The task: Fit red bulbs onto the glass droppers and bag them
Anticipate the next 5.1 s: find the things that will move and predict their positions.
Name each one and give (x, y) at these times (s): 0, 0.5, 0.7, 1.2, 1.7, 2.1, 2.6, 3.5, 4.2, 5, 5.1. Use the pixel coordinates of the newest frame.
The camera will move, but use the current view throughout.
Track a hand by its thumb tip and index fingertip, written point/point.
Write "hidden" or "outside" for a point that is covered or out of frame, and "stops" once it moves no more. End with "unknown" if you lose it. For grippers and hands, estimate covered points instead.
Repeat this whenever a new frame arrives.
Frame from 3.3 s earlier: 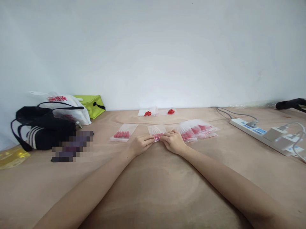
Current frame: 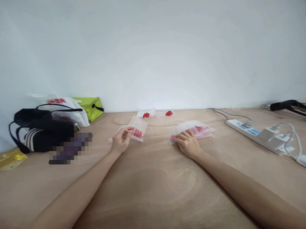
clear zip bag of red-bulb droppers: (137, 129) (131, 133) (128, 133) (128, 133) (128, 133) (128, 133) (128, 133) (128, 133) (128, 133) hidden hidden
clear zip bag of red-bulb droppers: (178, 135) (159, 134) (159, 135) (158, 133) (156, 133) (155, 132) (155, 133) (158, 135) (158, 134) (130, 133) (128, 132)
clear zip bag of red-bulb droppers: hidden (186, 131) (186, 131) (186, 131) (186, 131) (186, 131) (186, 131) (185, 131) (176, 131) (160, 133) (161, 133)
left hand: (132, 132)/(131, 134) (132, 137)/(131, 136) (148, 145)/(149, 141) (152, 141)/(155, 141) (150, 141)/(151, 142) (151, 141)/(152, 141) (149, 141)/(151, 142) (158, 146)/(157, 135) (158, 134)/(151, 129) (133, 130)/(131, 126) (145, 135)/(146, 133)
right hand: (177, 140)/(173, 140) (158, 141)/(154, 141) (163, 144)/(159, 137) (168, 139)/(164, 140) (164, 144)/(162, 140) (153, 139)/(153, 141) (161, 137)/(159, 140) (183, 142)/(181, 137) (176, 137)/(175, 140) (161, 139)/(159, 139) (164, 142)/(162, 137)

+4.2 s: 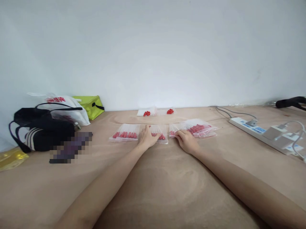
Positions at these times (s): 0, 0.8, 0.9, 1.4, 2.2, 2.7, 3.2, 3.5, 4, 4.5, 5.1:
clear zip bag of red-bulb droppers: (159, 134) (130, 132) stops
clear zip bag of red-bulb droppers: (177, 130) (161, 132) (162, 132) (162, 131) (159, 131) (159, 131) (159, 131) (160, 133) (161, 135) (163, 135) (127, 130)
left hand: (159, 133)/(152, 127) (133, 129)/(131, 125) (145, 134)/(146, 132) (158, 144)/(159, 136) (156, 140)/(157, 140) (155, 139)/(156, 140) (155, 140)/(157, 141) (153, 141)/(156, 142) (157, 142)/(154, 132) (161, 134)/(157, 125) (120, 128)/(119, 124)
right hand: (177, 136)/(176, 139) (162, 139)/(160, 138) (165, 141)/(163, 136) (172, 135)/(171, 138) (159, 139)/(160, 140) (158, 139)/(158, 140) (159, 140)/(159, 141) (169, 137)/(168, 140) (173, 142)/(177, 140) (187, 135)/(191, 129) (189, 128)/(184, 125)

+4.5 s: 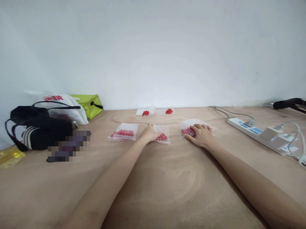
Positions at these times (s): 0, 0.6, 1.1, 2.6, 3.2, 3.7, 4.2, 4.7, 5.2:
clear zip bag of red-bulb droppers: (161, 135) (125, 130) (121, 126) stops
clear zip bag of red-bulb droppers: (189, 129) (186, 128) (157, 131) (158, 131) (158, 132) (159, 133) (160, 135) (163, 136) (130, 128)
clear zip bag of red-bulb droppers: hidden hidden (188, 129) (188, 129) (188, 129) (188, 129) (188, 129) (186, 130) (170, 132)
left hand: (159, 134)/(155, 124) (118, 128)/(117, 124) (153, 141)/(156, 136) (153, 140)/(154, 140) (153, 140)/(153, 142) (152, 141)/(152, 144) (152, 136)/(150, 131) (161, 137)/(156, 135) (125, 124)/(125, 121)
right hand: (185, 135)/(189, 129) (187, 128)/(183, 124) (160, 139)/(156, 135) (162, 138)/(162, 138) (156, 139)/(156, 141) (170, 137)/(168, 139) (168, 144)/(173, 142) (183, 138)/(182, 132) (167, 143)/(165, 134)

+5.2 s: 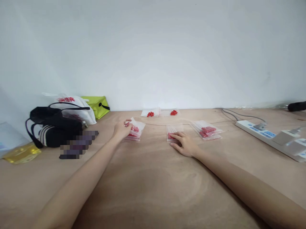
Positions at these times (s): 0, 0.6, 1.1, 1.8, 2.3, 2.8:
clear zip bag of red-bulb droppers: (135, 128) (146, 130) stops
clear zip bag of red-bulb droppers: (175, 133) (169, 132) stops
left hand: (131, 125)/(131, 122) (163, 144)/(165, 140) (163, 140)/(165, 140) (162, 139)/(163, 140) (160, 139)/(162, 140) (159, 138)/(161, 141)
right hand: (172, 145)/(169, 135) (172, 141)/(168, 135) (172, 137)/(167, 137) (165, 138)/(163, 139) (166, 137)/(165, 139) (173, 136)/(171, 137)

